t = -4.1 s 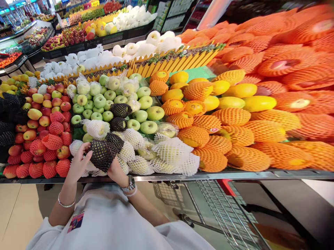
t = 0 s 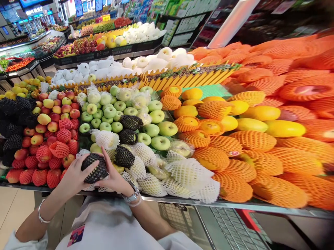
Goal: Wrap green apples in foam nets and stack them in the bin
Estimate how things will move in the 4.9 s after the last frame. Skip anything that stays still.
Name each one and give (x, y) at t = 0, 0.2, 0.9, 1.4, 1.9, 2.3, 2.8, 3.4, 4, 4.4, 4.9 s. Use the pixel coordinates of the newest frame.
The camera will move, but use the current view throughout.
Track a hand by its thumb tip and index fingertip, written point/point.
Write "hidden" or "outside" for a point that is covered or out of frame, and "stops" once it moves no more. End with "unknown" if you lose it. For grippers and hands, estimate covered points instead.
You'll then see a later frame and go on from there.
green apple in clear plastic wrap: (93, 167) (85, 143) stops
black foam net: (94, 168) (85, 143) stops
black foam net: hidden hidden hidden (9, 133) (93, 162) (91, 173) (95, 180) (111, 170) (132, 167) (129, 173) (124, 169)
left hand: (88, 175)/(96, 160) (83, 152)/(81, 135) (82, 145)/(80, 134) (24, 128)/(20, 126) (84, 164)/(83, 162) (84, 172)/(82, 163) (90, 177)/(90, 176) (111, 179)/(103, 155) (116, 189)/(120, 165) (113, 116)/(112, 106) (117, 116)/(112, 106)
right hand: (94, 185)/(100, 146) (101, 170)/(106, 144) (99, 167)/(95, 162) (101, 167)/(97, 163) (103, 178)/(98, 172) (104, 175)/(100, 178) (102, 179)/(105, 189) (112, 169)/(110, 156) (132, 166)/(121, 149) (125, 183)/(117, 164) unknown

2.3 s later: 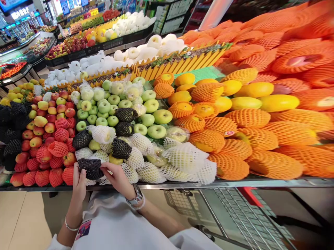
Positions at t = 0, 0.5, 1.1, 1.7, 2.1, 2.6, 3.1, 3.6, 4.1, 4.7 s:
black foam net: (90, 169) (93, 175) (108, 163) (126, 158) (124, 163) (122, 161) (119, 160) (115, 166) (102, 160) (107, 164)
green apple: hidden hidden hidden hidden hidden (104, 107) (101, 150) (106, 160) (101, 160) (107, 163)
left hand: (83, 168)/(81, 160) (88, 171)/(89, 171) (109, 172)/(101, 150) (114, 180)/(116, 157) (107, 111)/(106, 102) (111, 111)/(105, 102) (92, 150)/(96, 142) (107, 169)/(108, 153) (94, 153)/(94, 152) (105, 165)/(103, 149)
right hand: (102, 169)/(99, 172) (101, 173)/(105, 182) (109, 162)/(106, 150) (127, 156)/(116, 142) (122, 173)/(114, 157) unknown

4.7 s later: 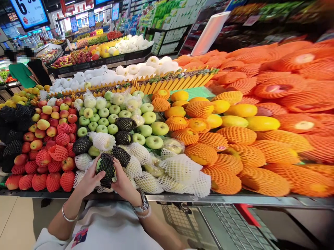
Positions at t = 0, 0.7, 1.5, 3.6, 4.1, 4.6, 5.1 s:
black foam net: (106, 170) (107, 171) (80, 163) (90, 151) stops
green apple: (105, 169) (107, 171) (81, 163) (89, 151) stops
black foam net: hidden hidden hidden (14, 145) (26, 137) (82, 153) (93, 166)
left hand: (105, 170)/(103, 155) (104, 170)/(100, 156) (75, 164)/(71, 156) unknown
right hand: (113, 180)/(106, 160) (108, 180)/(110, 161) (125, 177)/(115, 173) (18, 155)/(20, 146) (38, 137)/(34, 132) (92, 155)/(91, 149) (98, 165)/(93, 166)

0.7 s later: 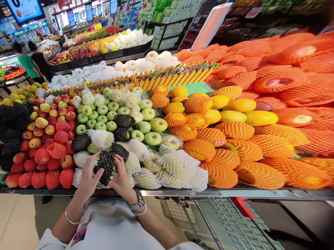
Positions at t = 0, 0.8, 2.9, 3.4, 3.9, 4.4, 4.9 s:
black foam net: (105, 167) (79, 160) (90, 148) stops
green apple: (105, 167) (80, 161) (88, 148) stops
black foam net: hidden hidden (13, 144) (23, 136) (80, 150) (92, 163) (91, 155)
left hand: (102, 167)/(99, 153) (74, 161)/(69, 154) unknown
right hand: (106, 177)/(109, 158) (123, 173)/(114, 170) (17, 154)/(19, 145) (36, 135)/(32, 130) (90, 152)/(89, 146) (97, 162)/(91, 163) (103, 160)/(97, 154)

